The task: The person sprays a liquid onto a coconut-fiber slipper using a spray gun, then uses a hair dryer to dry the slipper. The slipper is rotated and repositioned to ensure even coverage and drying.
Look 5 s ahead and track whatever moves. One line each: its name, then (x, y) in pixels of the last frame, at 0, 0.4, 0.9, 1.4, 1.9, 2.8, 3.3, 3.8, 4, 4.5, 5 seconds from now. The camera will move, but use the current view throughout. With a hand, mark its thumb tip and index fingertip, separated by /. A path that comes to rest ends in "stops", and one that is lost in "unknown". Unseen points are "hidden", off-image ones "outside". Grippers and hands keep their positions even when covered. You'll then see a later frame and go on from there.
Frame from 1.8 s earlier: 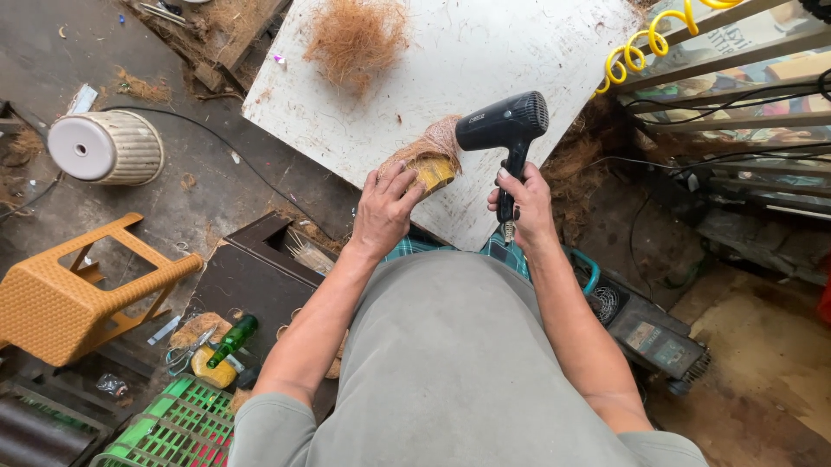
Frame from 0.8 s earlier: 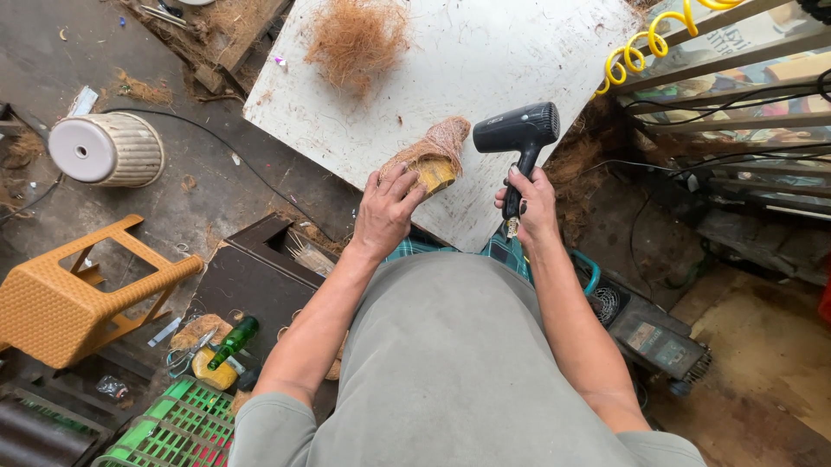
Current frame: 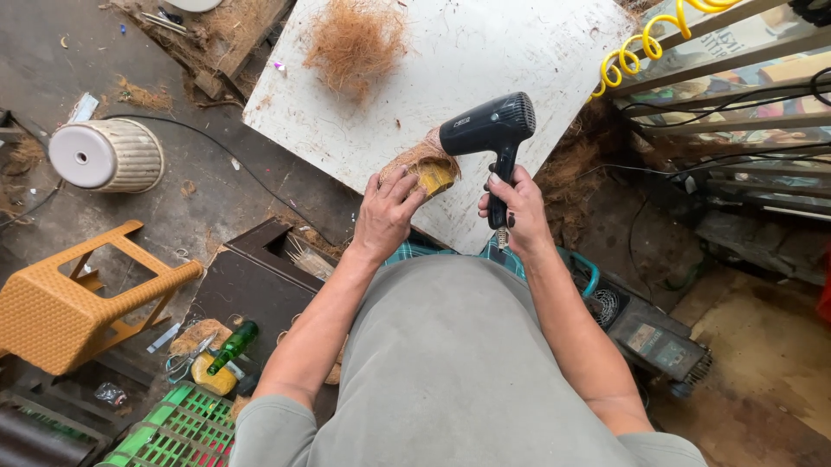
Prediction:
black hair dryer: (495, 127) (511, 134) (509, 134) (497, 126) (514, 138) (511, 143) (506, 128) (496, 119) (490, 122) (496, 123) (485, 125)
left hand: (416, 199)/(421, 193) (419, 198)/(420, 194) (416, 199)/(421, 194) (413, 199)/(421, 194) (412, 199)/(420, 194) (412, 196)/(415, 190) (407, 195)/(412, 189) (399, 200)/(400, 183) (396, 199)/(394, 181) (386, 192)/(375, 177) (382, 181)/(370, 166)
right hand: (493, 178)/(493, 171) (506, 178)/(506, 178) (504, 177)/(504, 179) (492, 176)/(494, 170) (508, 176)/(508, 178) (504, 185)/(507, 184) (498, 173)/(501, 171) (489, 162)/(492, 163) (485, 165)/(489, 163) (488, 165)/(491, 166) (478, 172)/(484, 168)

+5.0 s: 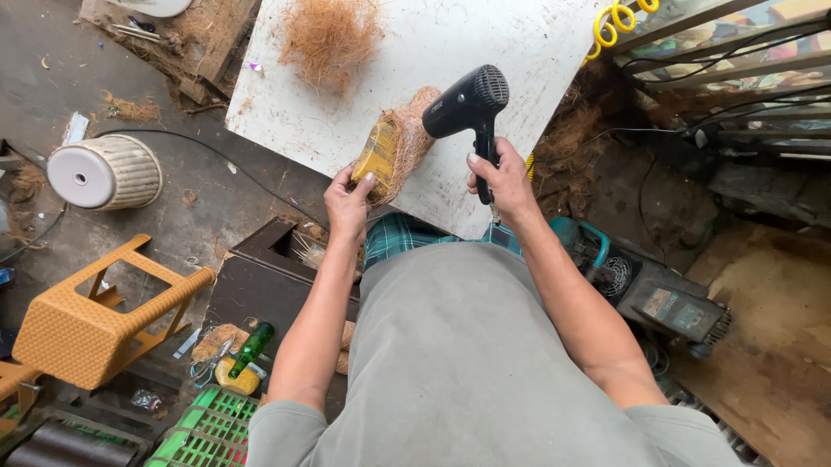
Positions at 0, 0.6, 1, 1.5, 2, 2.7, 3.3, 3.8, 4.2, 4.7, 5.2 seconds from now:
black hair dryer: (471, 106) (465, 97) (442, 126) (424, 153) (442, 111) (452, 111) (496, 86) (484, 97) (500, 97) (489, 100) (474, 105)
coconut-fiber slipper on yellow last: (399, 143) (397, 142) (392, 141) (390, 136) (395, 142) (395, 142) (406, 142) (412, 137) (419, 139) (421, 147) (421, 154)
left hand: (372, 175)/(359, 160) (373, 172)/(361, 159) (368, 168)/(361, 160) (366, 168)/(359, 161) (373, 170)/(364, 161) (370, 169)/(361, 160) (380, 179)/(367, 164) (394, 185)/(386, 161) (403, 184)/(406, 170) (409, 187)/(426, 178) (412, 185)/(432, 180)
right hand: (468, 156)/(475, 151) (463, 151)/(471, 141) (454, 182)/(460, 160) (448, 201)/(450, 174) (457, 167)/(463, 145) (461, 166)/(468, 148) (490, 133)/(497, 131) (482, 147)/(487, 142) (494, 144)/(500, 141) (489, 153)/(494, 149) (479, 162)/(484, 152)

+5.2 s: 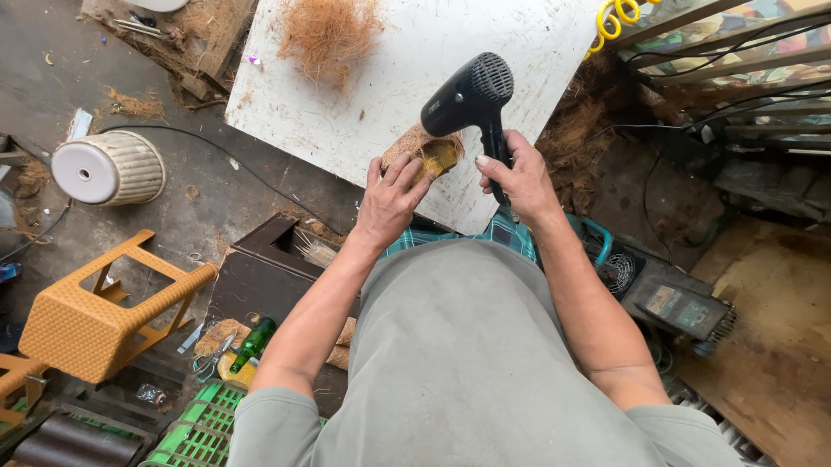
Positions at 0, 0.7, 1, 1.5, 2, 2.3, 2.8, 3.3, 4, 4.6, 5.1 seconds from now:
black hair dryer: (473, 99) (490, 98) (501, 95) (519, 95) (503, 97) (504, 97) (509, 100) (492, 92) (483, 78) (499, 92) (518, 88)
coconut-fiber slipper on yellow last: (419, 148) (425, 143) (427, 139) (429, 138) (429, 139) (429, 140) (423, 131) (415, 131) (417, 133) (423, 132) (425, 129)
left hand: (410, 180)/(431, 175) (410, 180)/(430, 175) (411, 181)/(429, 175) (411, 181)/(427, 175) (412, 182)/(429, 175) (411, 182)/(428, 174) (404, 178)/(410, 165) (399, 182)/(395, 163) (402, 181)/(402, 166) stops
right hand: (478, 157)/(483, 146) (490, 153)/(496, 144) (497, 149)/(503, 144) (512, 143)/(517, 141) (500, 150)/(506, 144) (499, 149)/(505, 144) (503, 149)/(507, 147) (488, 142)/(493, 138) (479, 128)/(485, 128) (495, 143)/(500, 140) (507, 133)/(510, 132)

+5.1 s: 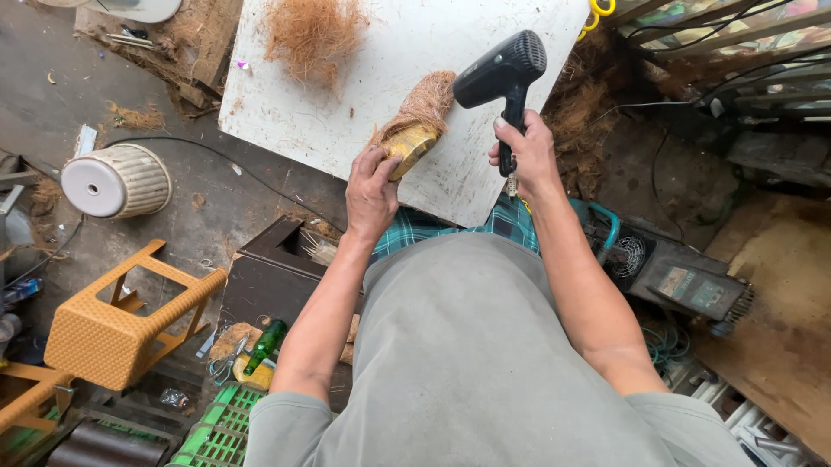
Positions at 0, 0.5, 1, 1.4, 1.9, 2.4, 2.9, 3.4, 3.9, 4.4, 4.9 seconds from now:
black hair dryer: (505, 74) (460, 78) (447, 88) (473, 76) (458, 84) (498, 87) (492, 79) (470, 99) (454, 135) (518, 99) (485, 154)
coconut-fiber slipper on yellow last: (414, 123) (417, 137) (418, 144) (421, 139) (421, 142) (419, 122) (413, 124) (407, 124) (407, 122) (412, 125) (416, 130)
left hand: (397, 176)/(398, 161) (404, 175)/(418, 167) (405, 176)/(424, 168) (406, 179)/(423, 171) (405, 179)/(425, 170) (399, 172)/(403, 158) (393, 171)/(380, 149) (385, 161)/(373, 140) (385, 162)/(378, 147) (364, 159)/(358, 137) (380, 162)/(374, 140)
right hand: (497, 121)/(501, 120) (466, 136)/(474, 125) (459, 147)/(465, 131) (477, 134)/(484, 123) (468, 143)/(474, 128) (497, 136)/(502, 134) (488, 128)/(493, 127) (471, 151)/(477, 142) (472, 191)/(477, 165) (507, 169)/(517, 151) (494, 220)/(503, 198)

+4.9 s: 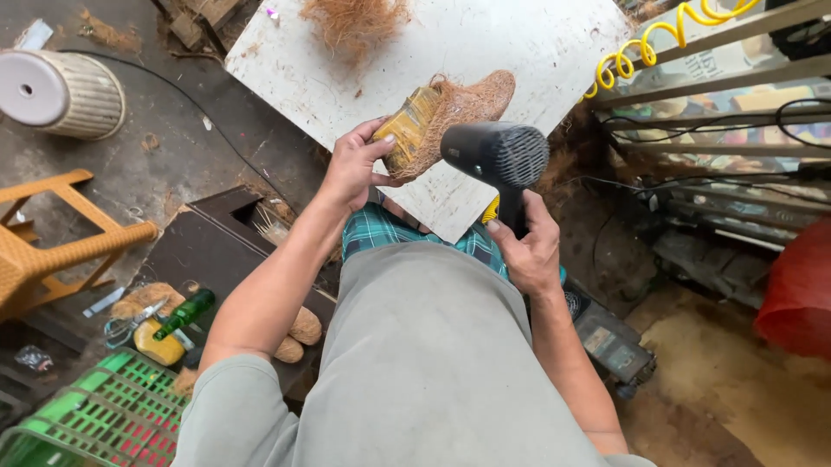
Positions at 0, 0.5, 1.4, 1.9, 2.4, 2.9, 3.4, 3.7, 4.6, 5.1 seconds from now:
black hair dryer: (500, 158) (558, 196) (553, 262) (539, 262) (532, 263) (555, 248) (576, 223) (575, 219) (580, 219) (569, 209)
coconut-fiber slipper on yellow last: (436, 122) (469, 138) (479, 166) (471, 164) (469, 167) (465, 163) (476, 182) (478, 188) (477, 195) (474, 196)
left hand: (395, 140)/(393, 119) (420, 175)/(415, 152) (431, 216)/(423, 192) (423, 218)/(413, 193) (425, 218)/(412, 192) (414, 215)/(401, 190) (424, 230)/(408, 201) (426, 236)/(411, 206) stops
right hand: (492, 221)/(505, 203) (547, 256)/(552, 239) (558, 311)/(560, 295) (547, 313)/(549, 294) (542, 311)/(544, 292) (556, 299)/(560, 278) (573, 282)/(578, 260) (572, 278)/(579, 258) (577, 279)/(583, 263) (574, 270)/(579, 252)

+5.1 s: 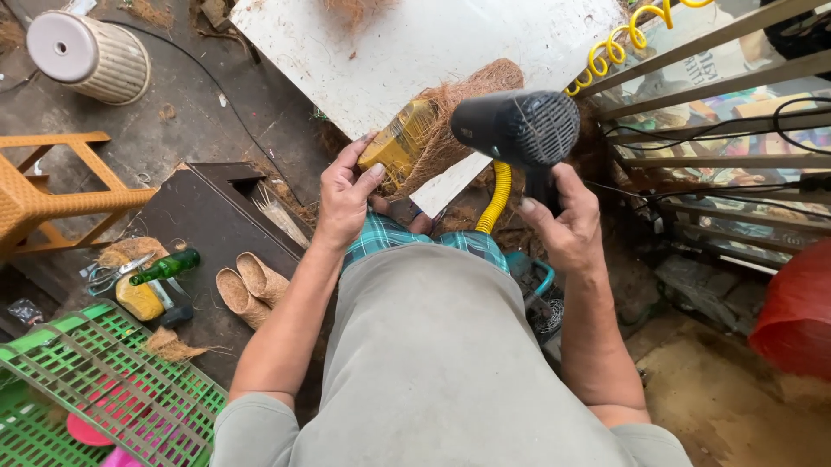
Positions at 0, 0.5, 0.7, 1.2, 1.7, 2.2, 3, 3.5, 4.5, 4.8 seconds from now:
black hair dryer: (521, 132) (567, 100) (540, 114) (567, 106) (579, 106) (549, 120) (574, 105) (525, 127) (622, 75) (619, 75)
coconut-fiber slipper on yellow last: (435, 127) (443, 134) (443, 133) (443, 133) (444, 133) (443, 134) (445, 128) (443, 114) (458, 100) (467, 94)
left hand: (382, 166)/(372, 133) (384, 169)/(375, 136) (384, 167)/(376, 135) (384, 169)/(375, 137) (386, 170)/(377, 137) (390, 170)/(381, 138) (387, 164)/(379, 136) (393, 156)/(391, 137) (393, 152)/(388, 125) (404, 153)/(391, 120)
right hand: (523, 199)/(530, 181) (556, 173)/(563, 157) (541, 184)/(548, 162) (558, 177)/(565, 156) (567, 174)/(573, 161) (544, 185)/(551, 168) (558, 176)/(564, 159) (528, 196)/(534, 171) (595, 151)/(600, 137) (596, 148)/(598, 139)

